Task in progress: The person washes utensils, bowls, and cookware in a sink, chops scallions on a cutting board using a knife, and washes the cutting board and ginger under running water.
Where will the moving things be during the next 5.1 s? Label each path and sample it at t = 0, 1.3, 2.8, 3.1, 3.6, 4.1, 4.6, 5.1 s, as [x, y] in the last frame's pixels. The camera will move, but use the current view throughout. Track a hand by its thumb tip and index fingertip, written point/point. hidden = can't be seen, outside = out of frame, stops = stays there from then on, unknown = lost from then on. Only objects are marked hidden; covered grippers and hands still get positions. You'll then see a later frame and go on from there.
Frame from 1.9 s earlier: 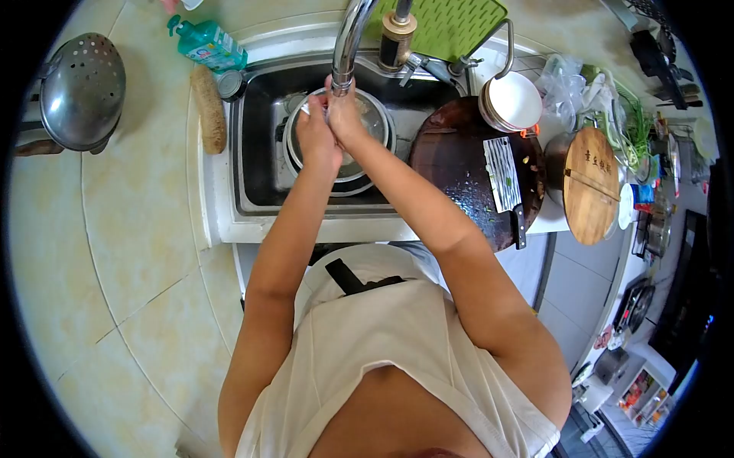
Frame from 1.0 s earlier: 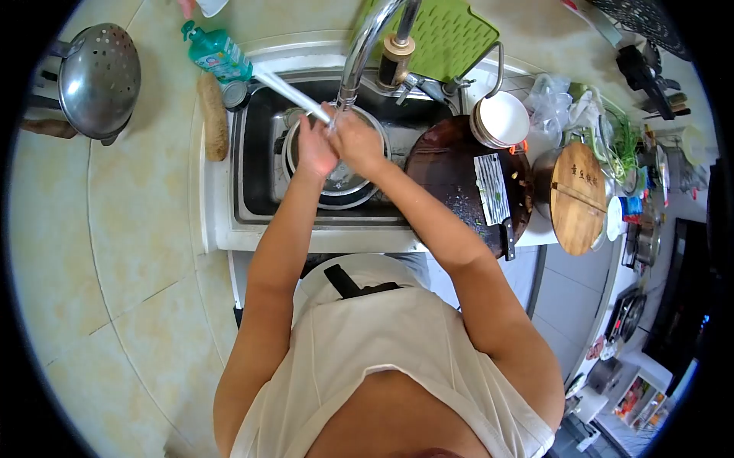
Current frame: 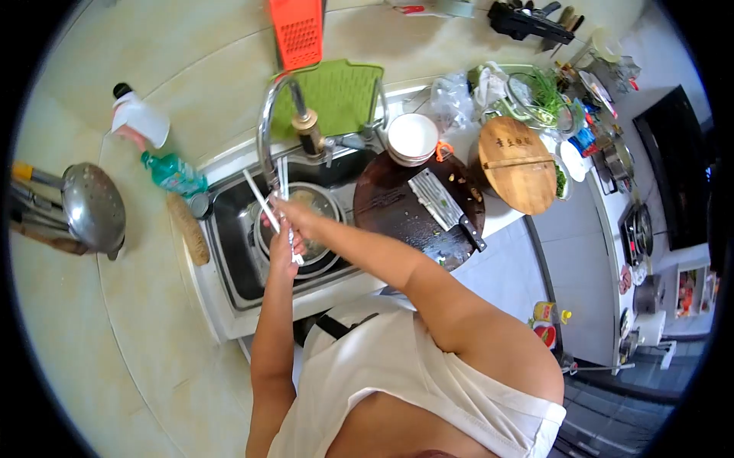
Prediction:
bunch of white chopsticks: [279, 218] [275, 223] [309, 191] [491, 121] [592, 53] [549, 10] hidden hidden
left hand: [282, 218]/[294, 228] [270, 240]/[280, 248] [282, 198]/[294, 198] [277, 183]/[288, 187] [273, 199]/[282, 201] [272, 222]/[281, 223] [282, 219]/[288, 220] [317, 244]/[309, 247]
right hand: [273, 201]/[266, 212] [261, 186]/[254, 184] [320, 193]/[325, 193] [496, 119]/[483, 125] [601, 53]/[592, 47] [547, 14]/[551, 8] outside outside

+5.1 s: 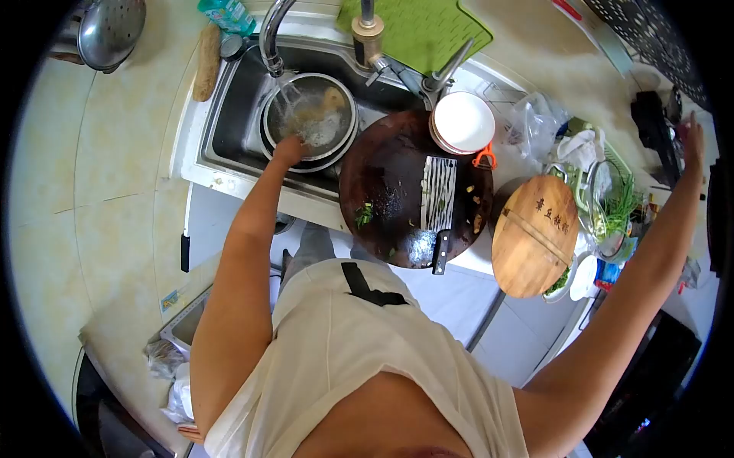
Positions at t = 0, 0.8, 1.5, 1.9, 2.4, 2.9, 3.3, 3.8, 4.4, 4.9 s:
metal wire whisk: hidden [313, 128] [275, 116] [256, 120] [279, 111] [273, 105] [269, 101] [273, 99] [273, 106] [275, 105]
small tan dish scrubber: [330, 100] [330, 100] [324, 98] [305, 133] [286, 107] [314, 85] [286, 104] [295, 103] [282, 78] [282, 89]
left hand: [309, 146]/[301, 144] [324, 144]/[319, 135] [270, 134]/[268, 122] [259, 129]/[257, 125] [276, 118]/[279, 112] [272, 112]/[276, 111] [272, 106]/[276, 113] [275, 111]/[275, 120] [276, 111]/[283, 107] [277, 113]/[285, 107]
right hand: [692, 110]/[689, 115] [692, 144]/[695, 152] [316, 108]/[323, 97] [304, 125]/[311, 123] [286, 107]/[292, 93] [314, 83]/[321, 79] [285, 94]/[283, 92] [287, 96]/[300, 102] [282, 94]/[284, 82] [288, 95]/[290, 86]

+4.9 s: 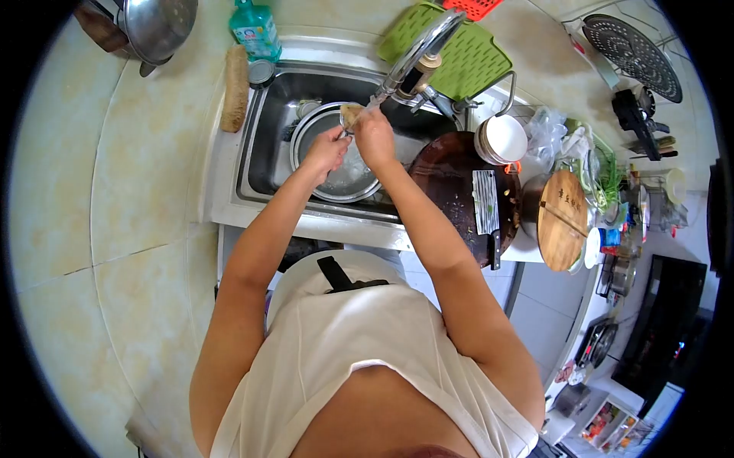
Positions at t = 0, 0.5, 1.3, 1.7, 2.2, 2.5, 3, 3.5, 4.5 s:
left hand: [351, 140]/[354, 133] [349, 150]/[352, 141] [356, 147]/[351, 138] [350, 148]/[347, 134] [345, 143]/[344, 128] [349, 144]/[345, 131] [350, 146]/[346, 138] [353, 144]/[352, 125] [350, 144]/[346, 121]

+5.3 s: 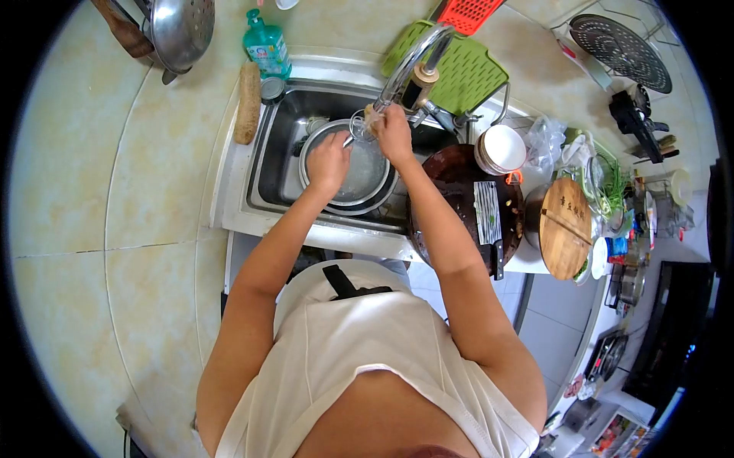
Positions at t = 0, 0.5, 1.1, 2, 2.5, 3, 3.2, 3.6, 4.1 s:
metal wire whisk: [356, 134] [357, 143] [364, 150] hidden hidden hidden hidden hidden hidden
small tan dish scrubber: [373, 117] [365, 123] [364, 165] [353, 156] [357, 156] [364, 152] [367, 151] [366, 175] [363, 180]
left hand: [348, 148]/[347, 136] [351, 154]/[350, 142] [378, 130]/[373, 123] unknown
right hand: [376, 120]/[378, 110] [365, 128]/[367, 122] [364, 138]/[353, 144] [352, 140]/[349, 139] [356, 140]/[353, 139] unknown

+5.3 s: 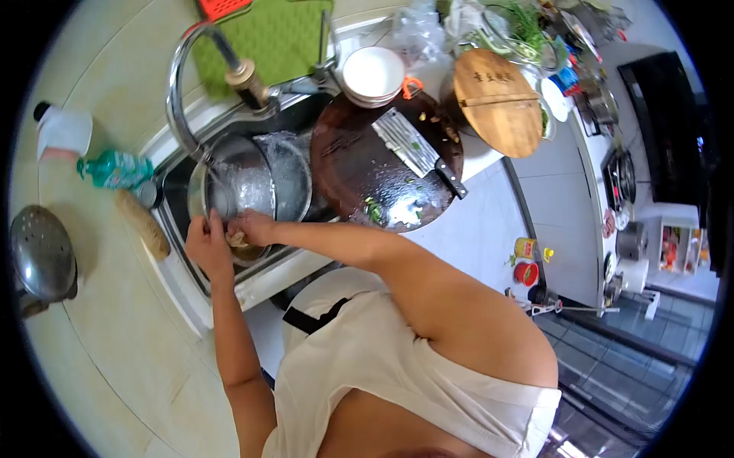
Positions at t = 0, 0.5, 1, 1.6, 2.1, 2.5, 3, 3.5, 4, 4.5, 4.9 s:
small tan dish scrubber: [237, 238] [223, 228] [244, 192] [235, 190] [223, 246] [218, 243] [237, 199] [243, 209] [224, 199] [234, 183] [259, 195]
stainless steel bowl: [232, 192] [243, 191] [228, 197] [217, 203] [219, 209] [221, 204] [226, 205] [218, 201] [235, 197] [223, 200] [229, 183]
left hand: [213, 212]/[211, 230] [203, 203]/[204, 228] [198, 220]/[197, 246] [199, 233]/[201, 257] [191, 232]/[193, 253] [190, 225]/[192, 250] [200, 228]/[201, 254] [193, 222]/[196, 245] [209, 215]/[209, 240] [239, 220]/[232, 229] [207, 235]/[205, 230]
right hand: [247, 240]/[232, 229] [225, 233]/[216, 225] [251, 195]/[241, 185] [242, 189]/[240, 183] [238, 247]/[230, 248] [227, 242]/[218, 241] [247, 204]/[244, 199] [257, 215]/[245, 211] [236, 204]/[227, 198] [240, 159]/[228, 166] [263, 143]/[246, 152]

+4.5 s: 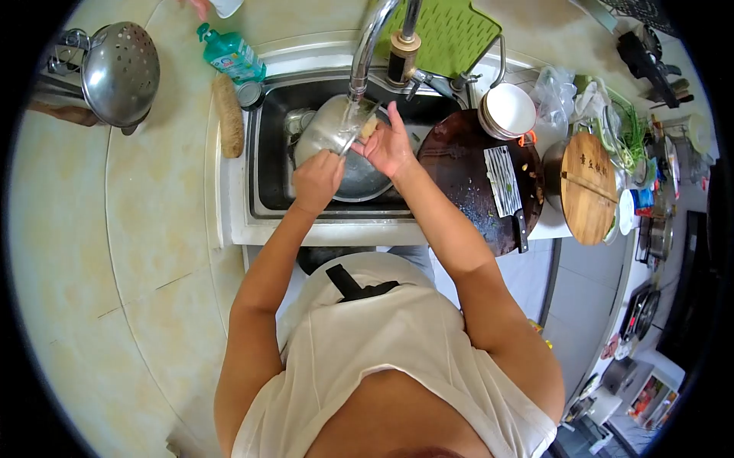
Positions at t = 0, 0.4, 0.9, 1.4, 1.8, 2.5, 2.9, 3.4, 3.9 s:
small tan dish scrubber: [369, 128] [376, 152] [381, 173] [335, 90] [334, 92] [359, 165] [382, 116] [370, 147] [397, 179]
stainless steel bowl: [338, 137] [341, 127] [314, 130] [343, 145] [332, 149] [319, 119] [340, 131] [339, 135] [337, 149]
left hand: [343, 163]/[333, 167] [298, 159]/[296, 154] [298, 130]/[304, 125] [326, 141]/[332, 149] [309, 136]/[316, 154] [268, 128]/[284, 121] [307, 128]/[323, 128] [327, 134]/[325, 141] [334, 147]/[328, 151]
right hand: [375, 112]/[359, 112] [394, 111]/[374, 110] [383, 153]/[381, 153] [339, 103]/[340, 97] [323, 105]/[327, 100] [366, 141]/[356, 146] [372, 127]/[378, 112] [364, 140]/[368, 131] [519, 121]/[530, 137]

